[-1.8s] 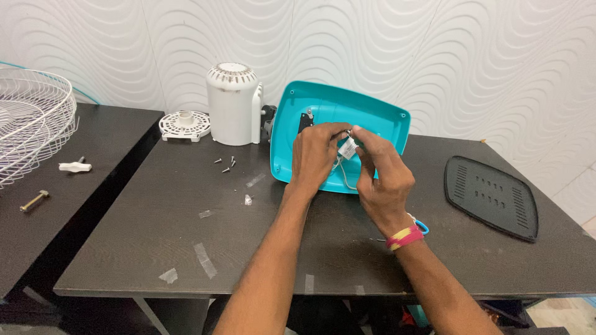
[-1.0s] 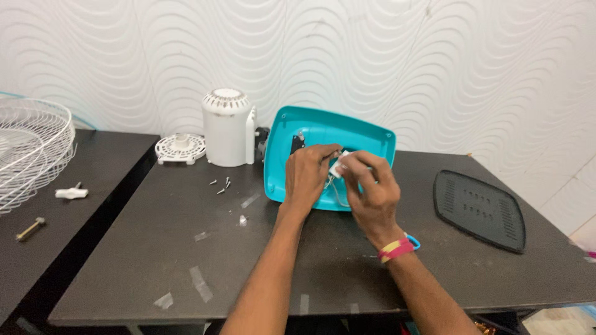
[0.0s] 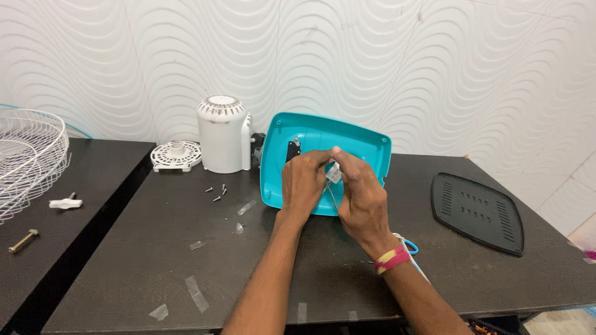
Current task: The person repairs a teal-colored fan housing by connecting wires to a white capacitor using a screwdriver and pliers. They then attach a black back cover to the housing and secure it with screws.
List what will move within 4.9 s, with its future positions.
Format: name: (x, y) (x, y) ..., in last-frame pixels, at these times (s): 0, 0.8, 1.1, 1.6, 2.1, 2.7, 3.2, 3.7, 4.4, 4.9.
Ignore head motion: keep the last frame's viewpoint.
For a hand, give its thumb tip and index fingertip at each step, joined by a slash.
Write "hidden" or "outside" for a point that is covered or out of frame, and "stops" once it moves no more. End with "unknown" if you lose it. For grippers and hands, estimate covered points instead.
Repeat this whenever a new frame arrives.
green-handled screwdriver: hidden (378, 165) (372, 162) (360, 169) (359, 171) (358, 171) (358, 171) (355, 174) (343, 167) (335, 163)
right hand: (347, 175)/(338, 148) (376, 152)/(386, 149) (371, 155)/(378, 150) (361, 164)/(365, 159) (360, 170)/(362, 166) (339, 179)/(342, 170) (352, 174)/(358, 163) (352, 176)/(353, 166) (353, 181)/(343, 167) (363, 175)/(352, 156)

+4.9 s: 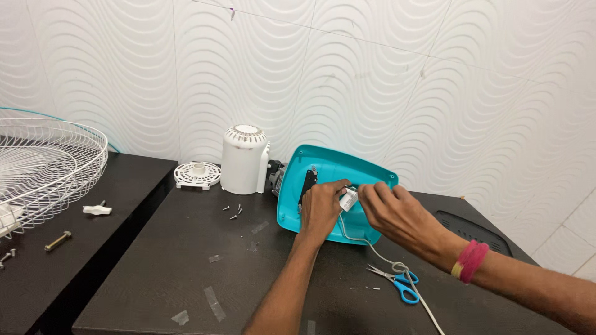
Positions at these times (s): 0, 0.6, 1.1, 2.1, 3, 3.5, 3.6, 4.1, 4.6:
green-handled screwdriver: (355, 189) (356, 196) (358, 198) (368, 283) stops
white capacitor: (347, 200) (350, 201) (352, 199) (366, 200) stops
white power cord: (399, 267) (399, 267) (399, 267) (399, 267) (404, 216) (391, 223) (392, 224) (375, 236) (358, 212)
left hand: (346, 189)/(348, 182) (347, 189)/(350, 184) (346, 187)/(351, 183) (379, 212)/(379, 203) (405, 231)/(407, 208) (398, 234)/(388, 223) (393, 233)/(384, 224) (378, 231)/(375, 221) (359, 209)/(358, 200)
right hand: (379, 202)/(370, 184) (375, 211)/(382, 210) (359, 199)/(361, 209) (415, 260)/(421, 257) (421, 220)/(419, 213) (404, 224)/(403, 226) (416, 222)/(404, 228) (405, 231)/(404, 236) (395, 267)/(388, 263)

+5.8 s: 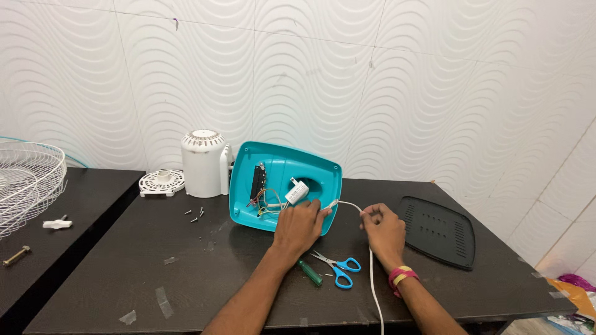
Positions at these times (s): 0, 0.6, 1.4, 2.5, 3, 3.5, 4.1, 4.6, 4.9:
left hand: (328, 210)/(317, 211) (329, 213)/(326, 210) (334, 216)/(331, 201) (152, 205)/(149, 206) (197, 223)/(193, 217) (184, 211)/(178, 197) (185, 218)/(178, 201) (220, 231)/(230, 205) (231, 235)/(243, 213)
right hand: (364, 213)/(365, 216) (358, 224)/(352, 218) (363, 207)/(365, 210) (371, 203)/(367, 208) (368, 204)/(365, 207) (374, 205)/(370, 209) (381, 237)/(397, 226) (391, 237)/(399, 241) (391, 240)/(403, 245)

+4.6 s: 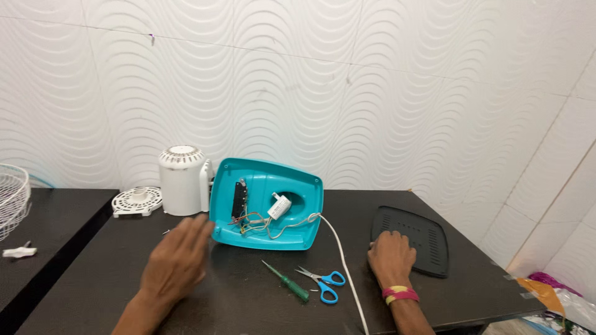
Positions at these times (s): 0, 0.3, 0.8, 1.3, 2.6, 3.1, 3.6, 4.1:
black vented back cover: (411, 240) (408, 241) (408, 241) (397, 215) (378, 183) (259, 297) (205, 297) (237, 270)
left hand: (200, 247)/(209, 220) (211, 251)/(223, 228) (216, 252)/(228, 230) (215, 255)/(226, 229) (347, 219)/(334, 213) (244, 228)/(246, 233) (187, 223)/(195, 233) (236, 211)/(234, 209)
right hand: (373, 244)/(381, 248) (373, 247)/(385, 252) (372, 248)/(382, 250) (388, 219)/(395, 223) (416, 211)/(394, 200) (390, 219)/(362, 215) (385, 223)/(359, 219) (354, 246)/(336, 221)

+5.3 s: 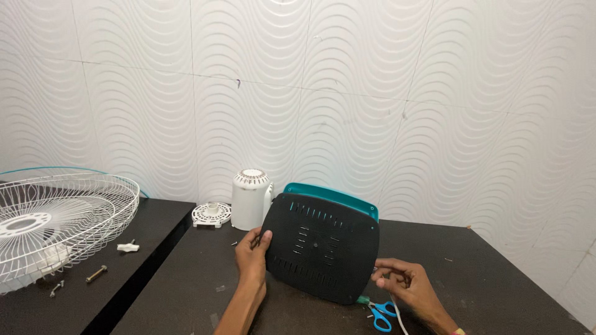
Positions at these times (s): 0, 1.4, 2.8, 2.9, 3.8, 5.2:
black vented back cover: (319, 247) (323, 227) (322, 229) (322, 228) (301, 231) (336, 250)
left hand: (270, 234)/(270, 230) (281, 223)/(269, 217) (285, 226)/(270, 213) (284, 227)/(270, 212) (244, 189)/(251, 195) (301, 240)/(274, 214)
right hand: (380, 280)/(377, 263) (369, 267)/(382, 232) (366, 270)/(377, 234) (366, 272)/(378, 233) (379, 266)/(381, 251) (391, 261)/(393, 259)

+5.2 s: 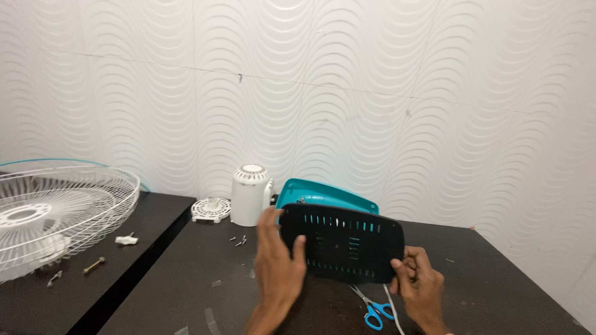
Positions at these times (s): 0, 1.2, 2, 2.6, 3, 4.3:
black vented back cover: (339, 244) (326, 231) (326, 229) (328, 232) (328, 231) (332, 224)
left hand: (303, 232)/(277, 205) (283, 234)/(271, 222) (289, 232)/(274, 212) (290, 229)/(278, 217) (291, 229)/(276, 215) (296, 235)/(285, 208)
right hand: (395, 258)/(397, 256) (372, 251)/(386, 239) (373, 238)/(380, 229) (381, 239)/(379, 243) (377, 239)/(376, 247) (363, 258)/(376, 228)

